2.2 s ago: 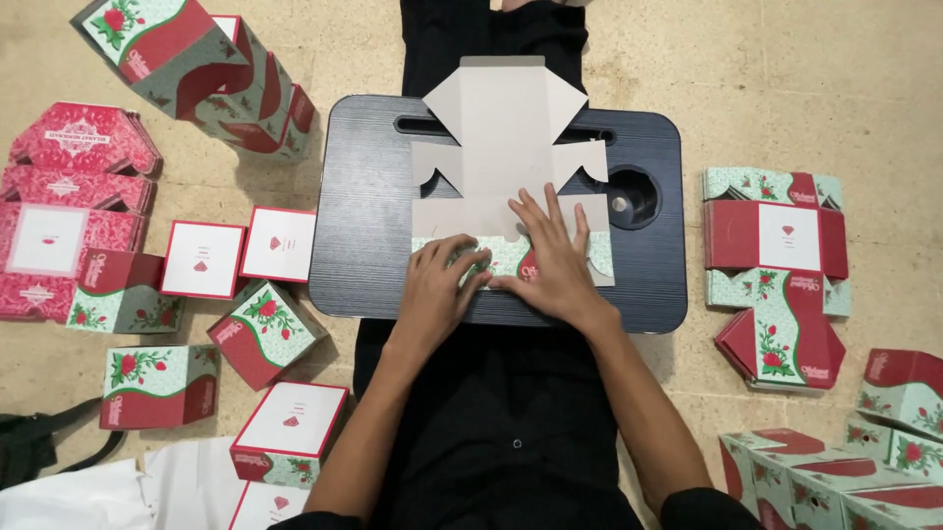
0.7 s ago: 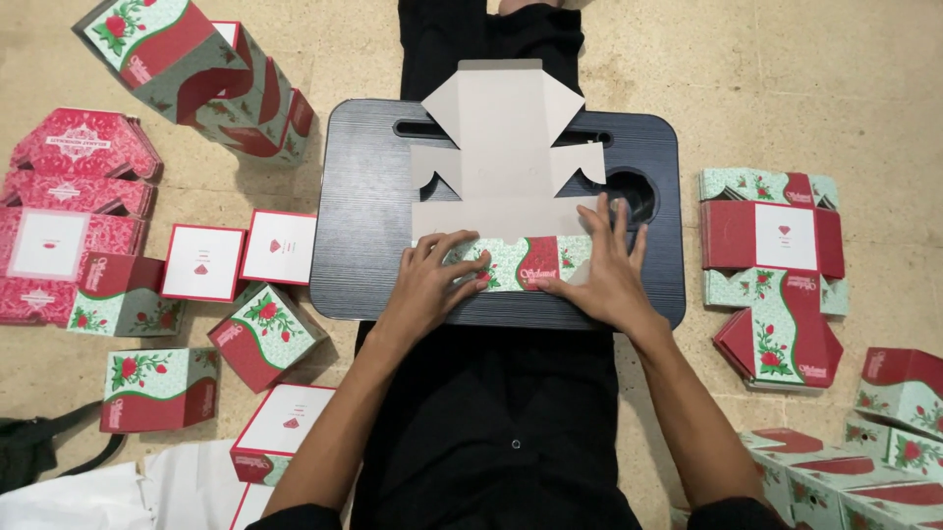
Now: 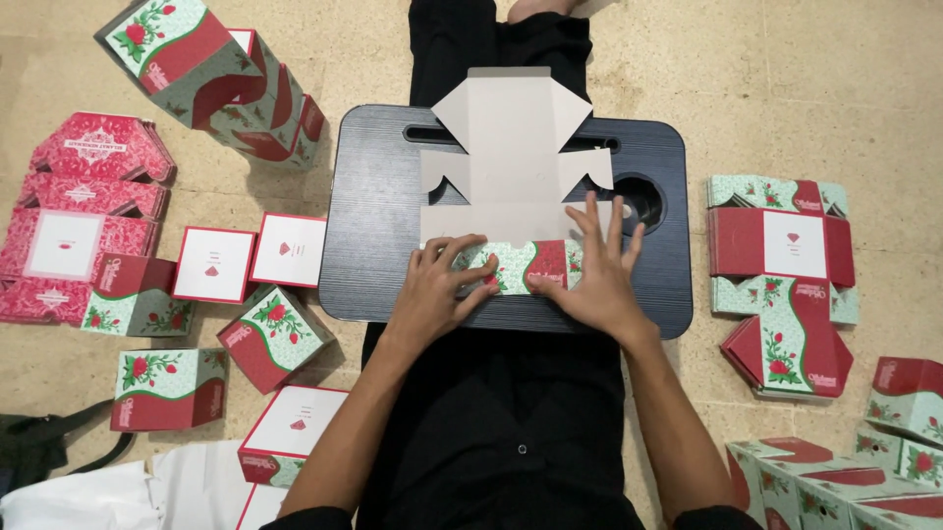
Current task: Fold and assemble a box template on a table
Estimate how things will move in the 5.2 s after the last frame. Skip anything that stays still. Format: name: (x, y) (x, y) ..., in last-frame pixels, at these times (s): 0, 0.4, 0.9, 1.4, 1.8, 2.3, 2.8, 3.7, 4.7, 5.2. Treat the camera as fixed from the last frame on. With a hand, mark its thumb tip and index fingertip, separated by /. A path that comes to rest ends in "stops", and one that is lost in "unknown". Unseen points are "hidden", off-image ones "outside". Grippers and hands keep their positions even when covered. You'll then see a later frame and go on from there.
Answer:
green and red floral cardboard box template: (516, 187) (516, 187) (517, 188) (517, 188) (518, 188) (518, 188) (515, 188) (565, 221) (571, 239) (571, 234)
left hand: (496, 291)/(496, 272) (494, 292)/(498, 272) (495, 292)/(501, 270) (490, 291)/(501, 270) (513, 286)/(495, 273) (491, 293)/(495, 261) (481, 293)/(489, 257) (503, 285)/(508, 297) (438, 301)/(453, 278) (442, 298)/(453, 271)
right hand: (524, 284)/(566, 210) (496, 293)/(535, 203) (530, 294)/(573, 219) (541, 291)/(580, 224) (544, 293)/(577, 226) (548, 292)/(576, 227) (558, 292)/(574, 230) (526, 357)/(521, 343) (492, 279)/(508, 230) (496, 267)/(508, 221)

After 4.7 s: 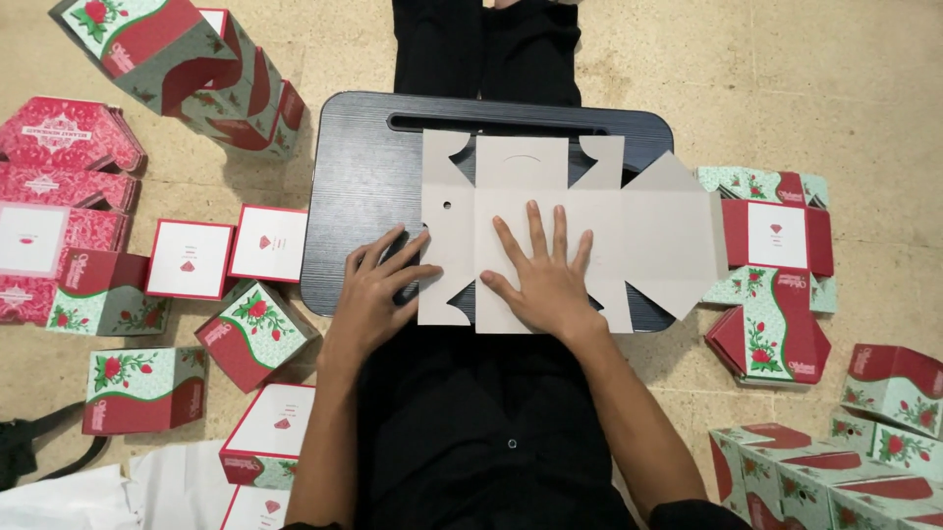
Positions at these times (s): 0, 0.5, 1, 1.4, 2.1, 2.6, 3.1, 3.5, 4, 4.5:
left hand: (425, 296)/(440, 272) (429, 292)/(440, 265) (429, 290)/(438, 255) (446, 274)/(446, 243) (436, 265)/(447, 248) (430, 272)/(448, 249) (430, 268)/(437, 252) (425, 264)/(429, 248) (439, 268)/(430, 231) (431, 263)/(425, 254)
right hand: (480, 273)/(496, 223) (484, 261)/(496, 214) (484, 262)/(497, 215) (486, 261)/(496, 215) (490, 265)/(500, 216) (427, 270)/(456, 192) (441, 269)/(454, 190) (452, 274)/(456, 194) (453, 275)/(454, 199) (432, 268)/(457, 182)

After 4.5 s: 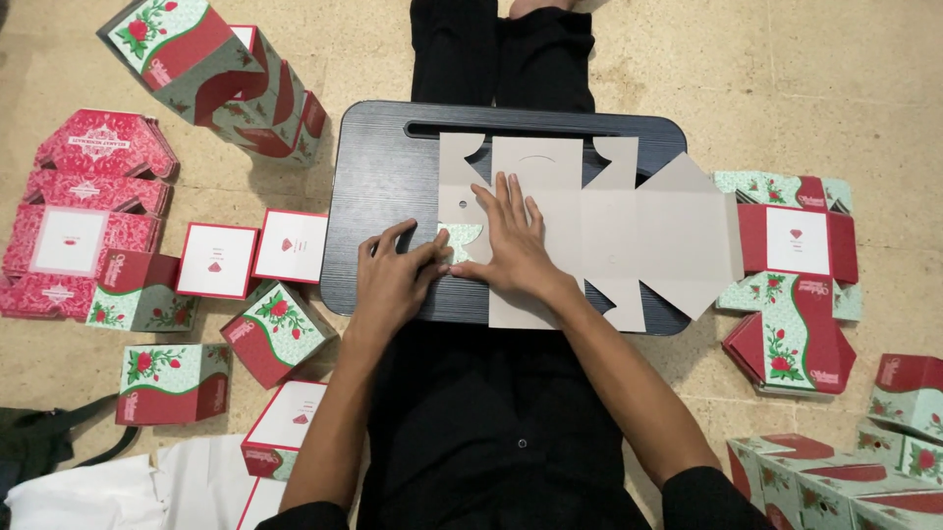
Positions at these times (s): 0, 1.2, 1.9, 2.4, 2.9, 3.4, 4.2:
left hand: (448, 268)/(442, 259) (456, 265)/(457, 213) (471, 332)/(460, 318) (492, 144)/(472, 102) (483, 248)/(477, 220) (486, 248)/(471, 212) (487, 250)/(467, 211)
right hand: (448, 273)/(473, 189) (512, 226)/(509, 190) (515, 226)/(514, 192) (514, 225)/(515, 192) (516, 225)/(516, 192) (501, 185)/(511, 159) (463, 179)/(488, 113)

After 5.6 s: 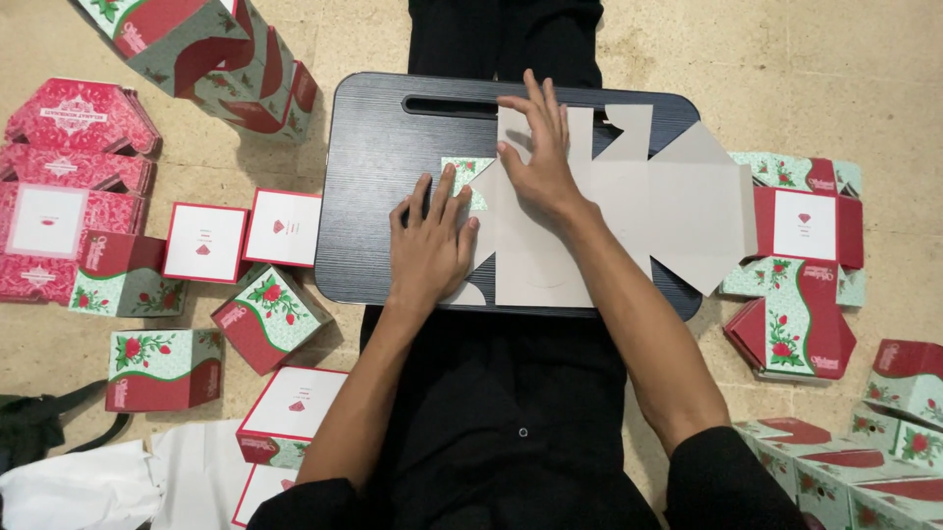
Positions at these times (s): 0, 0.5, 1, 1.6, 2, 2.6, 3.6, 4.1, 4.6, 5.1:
green and red floral cardboard box template: (582, 206) (578, 210) (582, 210) (580, 200) (581, 197) (586, 195) (580, 189) (577, 192) (577, 185) (580, 182)
left hand: (472, 222)/(468, 189) (474, 234)/(472, 201) (524, 263)/(512, 200) (515, 249)/(525, 215) (522, 221)/(520, 190) (524, 220)/(521, 196) (549, 229)/(533, 230) (405, 263)/(441, 228) (470, 230)/(470, 229) (488, 232)/(485, 230)
right hand: (501, 145)/(495, 107) (653, 298)/(651, 278) (639, 305)/(641, 282) (646, 277)/(665, 264) (638, 249)/(641, 243) (606, 233)/(597, 213) (578, 245)/(558, 206) (566, 234)/(551, 231) (561, 234)/(554, 242) (562, 233)/(555, 239)

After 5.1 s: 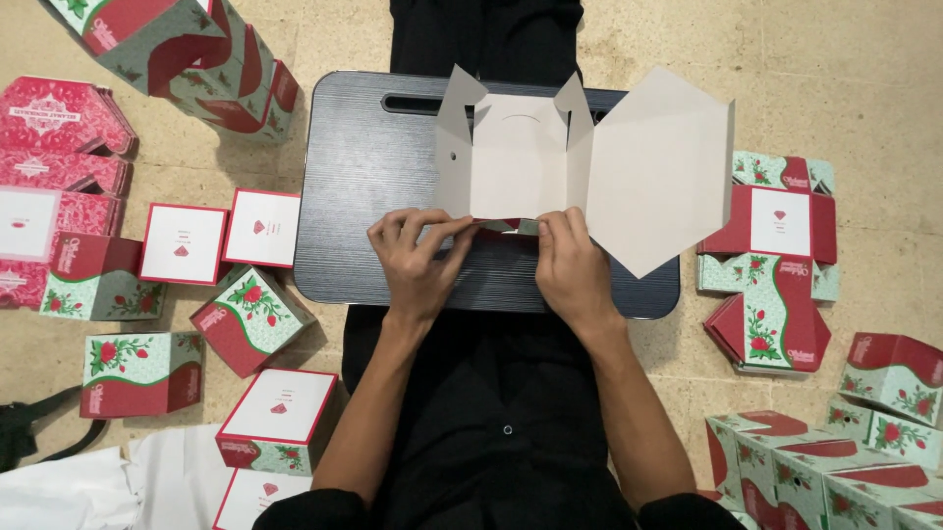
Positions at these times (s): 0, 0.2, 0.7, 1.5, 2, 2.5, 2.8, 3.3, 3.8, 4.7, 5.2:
green and red floral cardboard box template: (560, 174) (562, 175) (564, 175) (518, 168) (525, 199) (513, 202) (505, 192) (501, 187) (500, 201) (491, 197) (488, 197)
left hand: (469, 224)/(467, 222) (485, 217)/(486, 220) (504, 225)/(512, 221) (541, 255)/(574, 239) (499, 263)/(516, 252) (486, 313)/(505, 274) (495, 272)/(509, 255) (496, 254)/(490, 250) (532, 257)/(523, 258) (537, 249)/(521, 251) (533, 260)/(523, 251)
right hand: (543, 224)/(537, 231) (543, 224)/(538, 230) (545, 226)/(535, 230) (612, 229)/(588, 227) (545, 308)/(574, 327) (559, 326)/(545, 283) (570, 295)/(555, 277) (582, 325)/(575, 284) (596, 268)/(591, 251) (578, 251)/(571, 214) (569, 253)/(556, 224)

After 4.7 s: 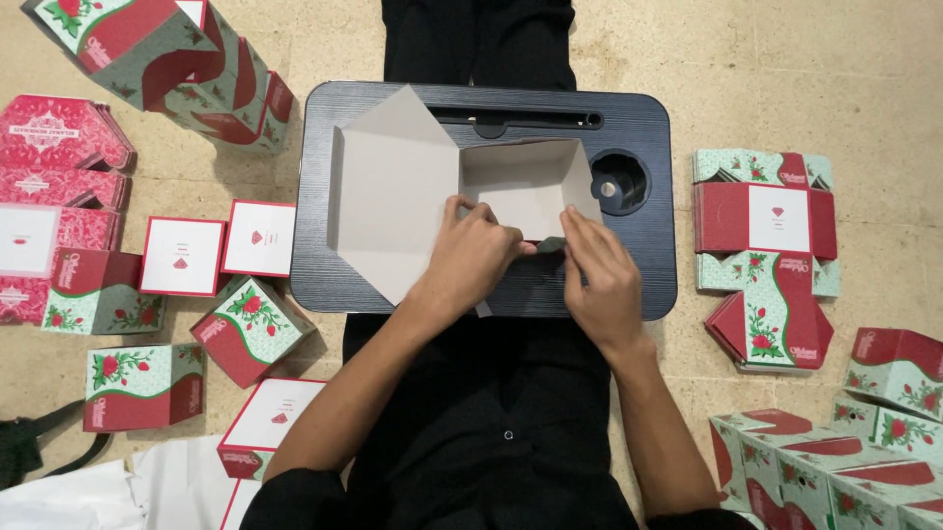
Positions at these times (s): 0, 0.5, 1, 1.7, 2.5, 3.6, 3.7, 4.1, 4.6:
green and red floral cardboard box template: (480, 197) (477, 197) (478, 195) (464, 185) (471, 174) (498, 179) stops
left hand: (528, 247)/(513, 250) (524, 259)/(514, 250) (534, 284)/(534, 246) (477, 265)/(475, 240) (489, 241)/(495, 225) (449, 201)/(462, 178) (451, 201)/(462, 178) (455, 200)/(466, 179) (409, 147)/(371, 104)
right hand: (568, 248)/(559, 212) (560, 251)/(545, 222) (545, 253)/(530, 241) (533, 234)/(518, 224) (518, 243)/(498, 215) (561, 195)/(574, 168) (558, 189)/(572, 163) (558, 187)/(571, 166) (636, 147)/(614, 108)

